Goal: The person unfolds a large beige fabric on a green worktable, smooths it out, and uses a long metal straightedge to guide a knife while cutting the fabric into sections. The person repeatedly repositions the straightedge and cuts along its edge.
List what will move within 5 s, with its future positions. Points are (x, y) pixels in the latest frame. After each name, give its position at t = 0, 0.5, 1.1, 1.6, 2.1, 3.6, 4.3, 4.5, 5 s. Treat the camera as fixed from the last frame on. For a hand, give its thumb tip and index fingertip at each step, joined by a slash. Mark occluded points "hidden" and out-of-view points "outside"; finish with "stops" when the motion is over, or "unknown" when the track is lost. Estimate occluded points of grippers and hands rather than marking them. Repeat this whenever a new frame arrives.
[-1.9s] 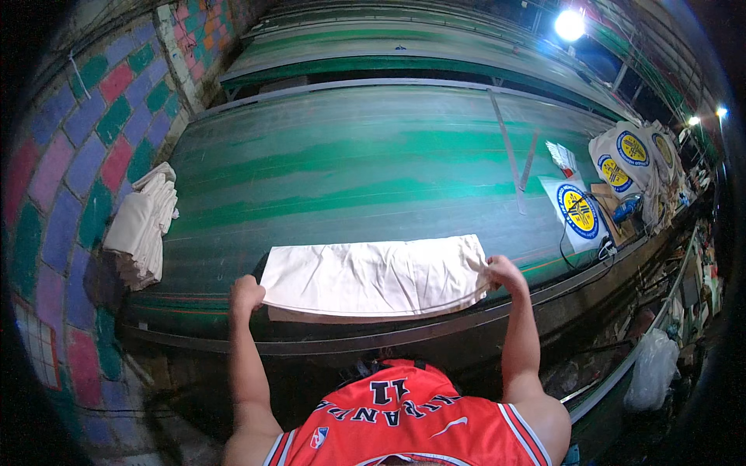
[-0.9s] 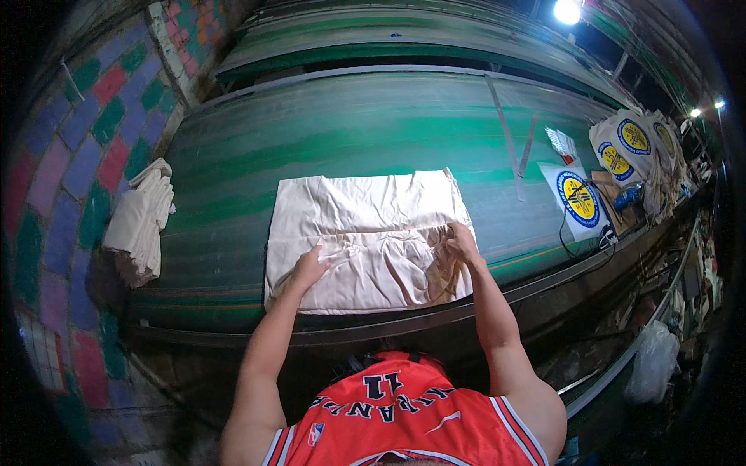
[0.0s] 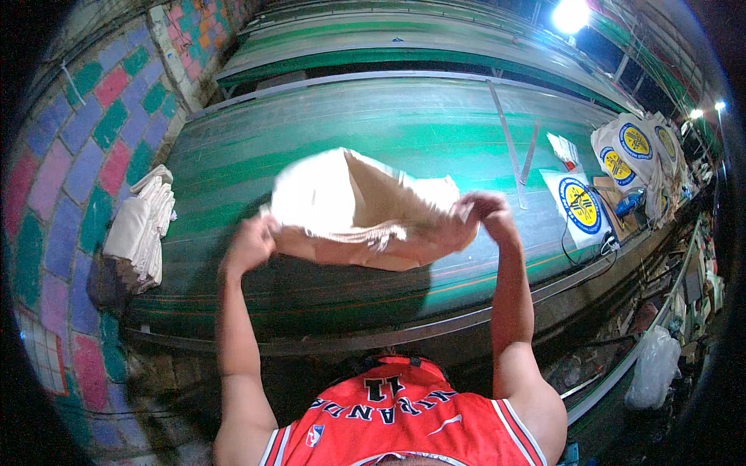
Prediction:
large beige fabric: (367, 216) (364, 240) (370, 235) (362, 247) (364, 248) (361, 252) (373, 259) stops
left hand: (277, 238)/(279, 226) (369, 278)/(365, 262) (329, 229)/(337, 215) (326, 238)/(328, 218) (360, 244)/(363, 235) (295, 253)/(274, 238) (241, 264)/(231, 253) (292, 253)/(281, 234) (318, 240)/(314, 231)
right hand: (482, 223)/(462, 205) (408, 237)/(413, 239) (441, 223)/(440, 221) (421, 240)/(417, 232) (387, 245)/(388, 244) (426, 258)/(436, 239) (500, 242)/(509, 231) (457, 247)/(468, 234) (443, 274)/(444, 258)

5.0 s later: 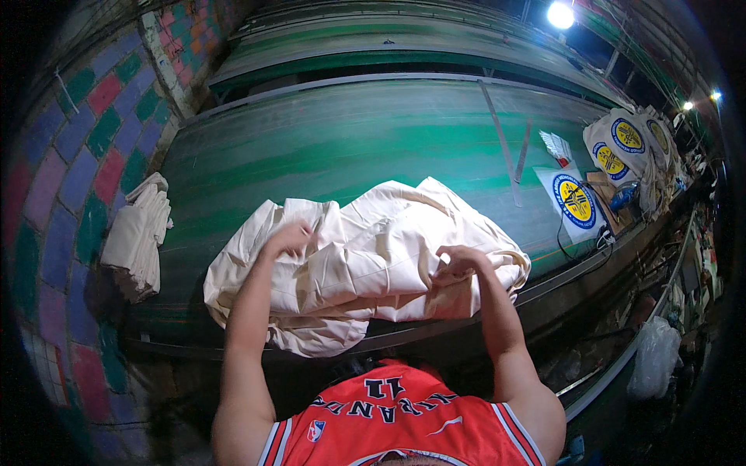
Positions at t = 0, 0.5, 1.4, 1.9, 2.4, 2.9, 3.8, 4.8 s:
large beige fabric: (367, 259) (368, 255) (370, 240) (370, 244) (371, 251) (363, 261) (373, 268) (368, 306)
left hand: (317, 244)/(312, 235) (308, 205)/(308, 206) (326, 232)/(327, 224) (380, 264)/(381, 258) (211, 275)/(210, 276) (308, 300)/(300, 273) (239, 282)/(231, 258) (249, 335)/(254, 314)
right hand: (442, 274)/(442, 258) (445, 204)/(448, 177) (393, 257)/(393, 254) (381, 253)/(375, 262) (537, 200)/(536, 192) (422, 247)/(420, 228) (506, 245)/(510, 226) (500, 323)/(500, 322)

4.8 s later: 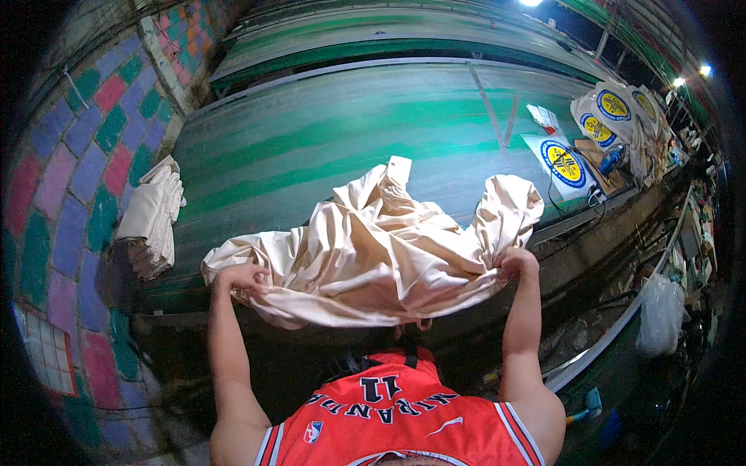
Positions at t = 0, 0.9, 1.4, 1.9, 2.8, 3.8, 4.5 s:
large beige fabric: (375, 254) (376, 236) (374, 198) (382, 207) (396, 187) (387, 191) (378, 200)
left hand: (263, 290)/(268, 273) (308, 217)/(307, 213) (226, 215)/(215, 209) (321, 196)/(326, 187) (324, 169)/(324, 165) (291, 201)/(291, 196) (309, 187)/(311, 183)
right hand: (501, 269)/(500, 269) (425, 175)/(422, 171) (504, 150)/(504, 145) (462, 181)/(463, 164) (406, 183)/(397, 176) (503, 112)/(491, 103) (422, 169)/(424, 166)

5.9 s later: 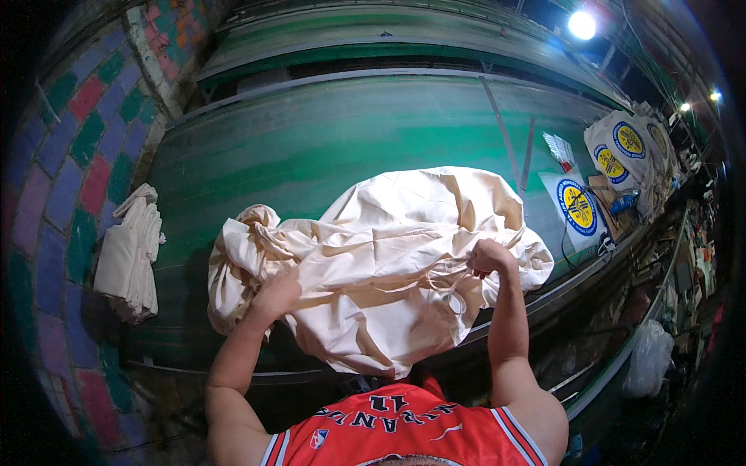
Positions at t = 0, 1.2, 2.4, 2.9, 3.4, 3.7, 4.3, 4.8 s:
large beige fabric: (379, 266) (360, 236) (413, 237) (411, 234) (399, 236) (394, 237) (400, 240) (390, 251)
long metal straightedge: (507, 140) (507, 140) (507, 140) (510, 144) (509, 144) (509, 145) (488, 180) (481, 226)
left hand: (291, 299)/(293, 293) (296, 199)/(293, 186) (506, 281)/(505, 278) (464, 266)/(464, 263) (389, 202)/(385, 191) (364, 189)/(361, 189) (289, 235)/(291, 242) (317, 228)/(319, 232)
right hand: (468, 261)/(475, 265) (411, 199)/(415, 175) (536, 244)/(533, 243) (515, 208)/(522, 204) (512, 213)/(522, 207) (511, 210)/(519, 204) (488, 195)/(481, 199) (481, 265)/(480, 270)

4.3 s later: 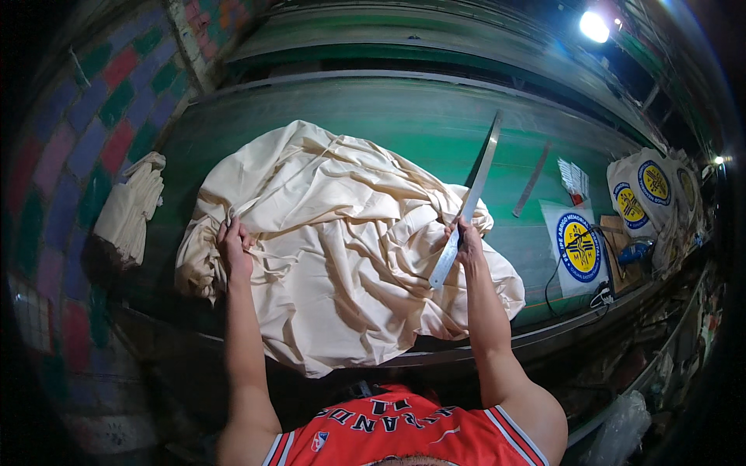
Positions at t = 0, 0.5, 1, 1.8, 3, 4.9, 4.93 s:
large beige fabric: (344, 242) (329, 251) (329, 252) (319, 253) (314, 250) (329, 232) (330, 233)
long metal straightedge: (472, 198) (446, 246) (395, 281) (340, 268) (348, 259) (320, 219) (319, 216)
left hand: (237, 216)/(238, 223) (264, 215)/(266, 219) (273, 189)/(277, 192) (247, 172)/(253, 175) (261, 196)/(264, 204) (319, 255)/(322, 258) (318, 253)/(322, 255)
right hand: (464, 214)/(456, 218) (434, 288)/(432, 293) (386, 334)/(388, 335) (352, 379)/(354, 379) (347, 316)/(350, 318) (311, 293)/(311, 293) (311, 287)/(311, 287)

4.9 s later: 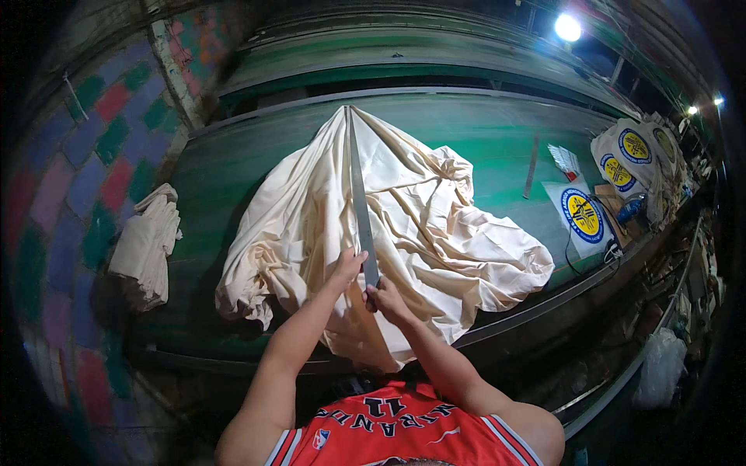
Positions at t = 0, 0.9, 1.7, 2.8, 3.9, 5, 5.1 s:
long metal straightedge: (362, 219) (361, 196) stops
left hand: (367, 254)/(370, 256) (360, 313)/(358, 309) (355, 322)/(351, 322) (353, 325)/(348, 321) (347, 322)/(342, 320) (340, 323)/(339, 324) (335, 321)/(334, 323)
right hand: (369, 286)/(367, 287) (382, 280)/(388, 274) (388, 288)/(390, 286) (390, 288)/(391, 285) (385, 303)/(384, 292) stops

